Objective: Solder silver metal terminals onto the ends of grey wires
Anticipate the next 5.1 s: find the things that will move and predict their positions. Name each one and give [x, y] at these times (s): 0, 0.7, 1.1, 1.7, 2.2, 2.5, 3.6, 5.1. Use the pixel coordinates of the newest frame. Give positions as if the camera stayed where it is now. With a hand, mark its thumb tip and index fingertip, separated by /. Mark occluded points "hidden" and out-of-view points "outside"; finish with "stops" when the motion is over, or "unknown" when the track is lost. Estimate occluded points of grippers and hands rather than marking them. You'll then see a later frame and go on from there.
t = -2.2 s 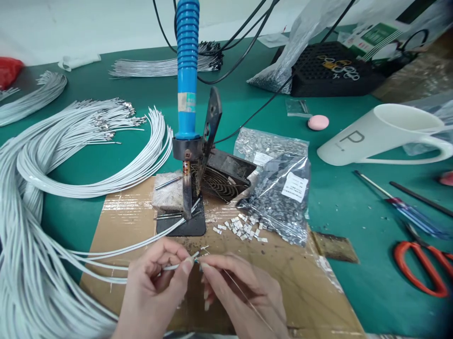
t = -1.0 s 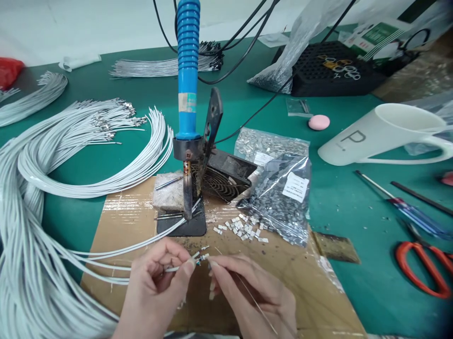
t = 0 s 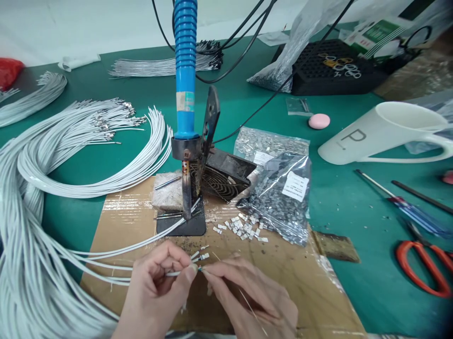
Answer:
grey wire: [173, 274] [174, 272] [174, 272] [175, 269] [167, 249] [166, 242] [163, 231] [163, 231]
thin solder wire: [244, 298] [255, 295] [252, 293] [253, 293] [220, 248] [230, 262] stops
small silver terminal: [200, 268] [200, 263] [202, 261] [202, 262] [193, 242] [194, 234] [190, 221] [190, 222]
left hand: [203, 271]/[191, 275] [199, 265]/[192, 273] [200, 268]/[194, 274] [200, 267]/[195, 275] [191, 246]/[185, 251] [188, 237]/[183, 242] [184, 223]/[183, 230] [185, 224]/[182, 232]
right hand: [208, 269]/[202, 270] [209, 265]/[208, 269] [208, 261]/[206, 259] [203, 260]/[202, 267] [231, 243]/[231, 269] [215, 246]/[216, 264] [211, 232]/[211, 252] [208, 234]/[209, 251]

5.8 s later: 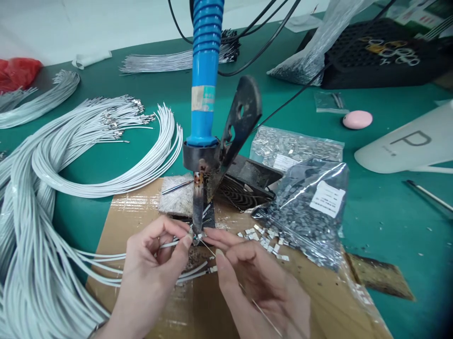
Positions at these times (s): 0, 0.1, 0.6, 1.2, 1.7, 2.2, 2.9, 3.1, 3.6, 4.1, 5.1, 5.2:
grey wire: [170, 244] [170, 245] [170, 245] [169, 245] [170, 245] [170, 246] [170, 245] [171, 245] [170, 246] [171, 246] [131, 255] [110, 260]
thin solder wire: [246, 294] [246, 294] [247, 294] [247, 294] [248, 294] [248, 295] [245, 295] [245, 293] [244, 294] [245, 293] [324, 287] [312, 290]
small silver terminal: [200, 235] [200, 235] [200, 236] [200, 237] [201, 238] [202, 238] [200, 238] [201, 238] [200, 238] [201, 238] [149, 240] [153, 239]
left hand: [191, 234]/[190, 245] [189, 234]/[189, 246] [189, 234]/[187, 247] [190, 236]/[188, 247] [191, 237]/[191, 250] [191, 237]/[191, 249] [191, 237]/[190, 250] [191, 235]/[191, 248] [190, 235]/[190, 248] [191, 235]/[190, 247] [147, 249]/[156, 248] [147, 251]/[157, 248]
right hand: [219, 250]/[219, 274] [218, 250]/[220, 275] [217, 250]/[219, 274] [217, 249]/[218, 272] [218, 249]/[219, 274] [215, 250]/[218, 273] [215, 248]/[215, 271] [215, 249]/[214, 270] [214, 250]/[213, 270] [214, 249]/[214, 270] [348, 267]/[275, 260] [295, 255]/[258, 255]

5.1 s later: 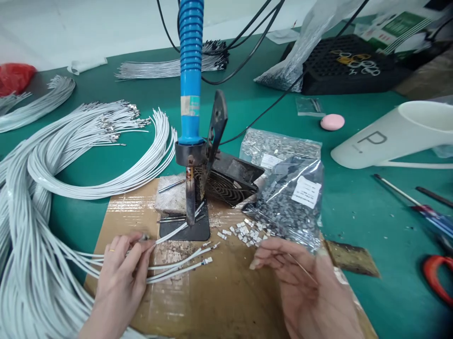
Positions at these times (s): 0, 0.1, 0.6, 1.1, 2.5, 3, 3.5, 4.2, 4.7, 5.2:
grey wire: [130, 252] [108, 257] hidden hidden hidden hidden hidden hidden hidden hidden
grey wire: hidden hidden [176, 284] [194, 271] [174, 281] [178, 288] [171, 281] [167, 282] stops
thin solder wire: [301, 266] [292, 271] [261, 297] [277, 308] [257, 313] [263, 308] [237, 300] [271, 299] [253, 304] [247, 323]
small silver terminal: hidden hidden [223, 239] [224, 263] [204, 276] [208, 273] [197, 265] [222, 264] [199, 266] [199, 268]
left hand: [145, 246]/[153, 245] [145, 248]/[154, 244] [164, 288]/[164, 280] [197, 257]/[195, 271] [199, 268]/[192, 286] [193, 271]/[198, 289] [199, 255]/[189, 269] [199, 259]/[186, 270] [201, 254]/[187, 272] [202, 256]/[186, 272]
right hand: [319, 247]/[261, 248] [277, 241]/[247, 245] [233, 240]/[224, 244] [223, 259]/[222, 267] [201, 276]/[195, 280] [199, 271]/[202, 284] [199, 267]/[190, 265] [223, 255]/[213, 255] [201, 269]/[196, 265] [207, 274]/[195, 269]

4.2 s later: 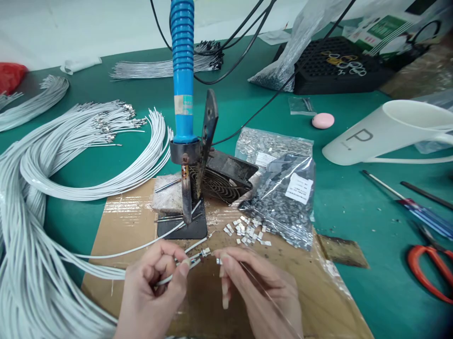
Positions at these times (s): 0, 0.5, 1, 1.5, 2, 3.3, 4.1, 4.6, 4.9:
grey wire: [165, 281] [163, 281] [162, 281] [162, 277] [164, 276] [168, 274] [170, 268] [165, 252] [164, 246]
thin solder wire: [265, 292] [248, 297] [243, 316] [255, 297] [251, 294] [257, 292] [252, 296] [238, 272] [227, 270]
small silver terminal: [219, 261] [196, 263] [196, 265] [196, 259] [198, 261] [203, 258] [204, 256] [193, 239] [193, 231]
left hand: [196, 256]/[184, 267] [198, 251]/[184, 270] [199, 253]/[183, 269] [200, 261]/[185, 268] [188, 253]/[182, 270] [200, 262]/[190, 270] [199, 259]/[191, 266] [192, 239]/[185, 248] [189, 239]/[182, 241]
right hand: [219, 252]/[210, 252] [198, 266]/[193, 263] [204, 271]/[193, 266] [208, 257]/[203, 253] [201, 261]/[196, 261] [205, 254]/[205, 260] [219, 247]/[201, 247] [225, 244]/[228, 269] [208, 241]/[211, 259]

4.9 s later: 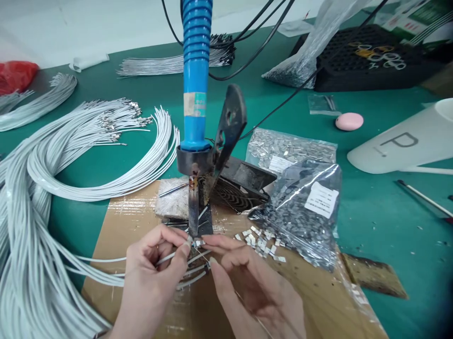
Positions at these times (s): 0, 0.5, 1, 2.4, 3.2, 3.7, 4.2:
left hand: [194, 251]/[186, 254] [190, 241]/[185, 247] [186, 237]/[183, 246] [186, 236]/[185, 246] [186, 233]/[183, 246] [189, 240]/[183, 248] [187, 236]/[184, 248]
right hand: [216, 255]/[218, 278] [211, 251]/[215, 273] [212, 251]/[219, 272] [210, 250]/[214, 271] [210, 249]/[210, 268] stops

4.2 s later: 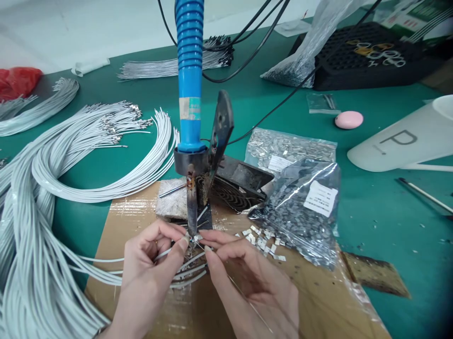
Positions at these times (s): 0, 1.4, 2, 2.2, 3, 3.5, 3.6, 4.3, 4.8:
right hand: [210, 250]/[210, 267] [208, 250]/[208, 269] [208, 250]/[208, 268] [207, 251]/[207, 266] [207, 250]/[207, 266] [206, 250]/[206, 267] [206, 251]/[204, 267] [206, 249]/[202, 262] [208, 248]/[203, 262]

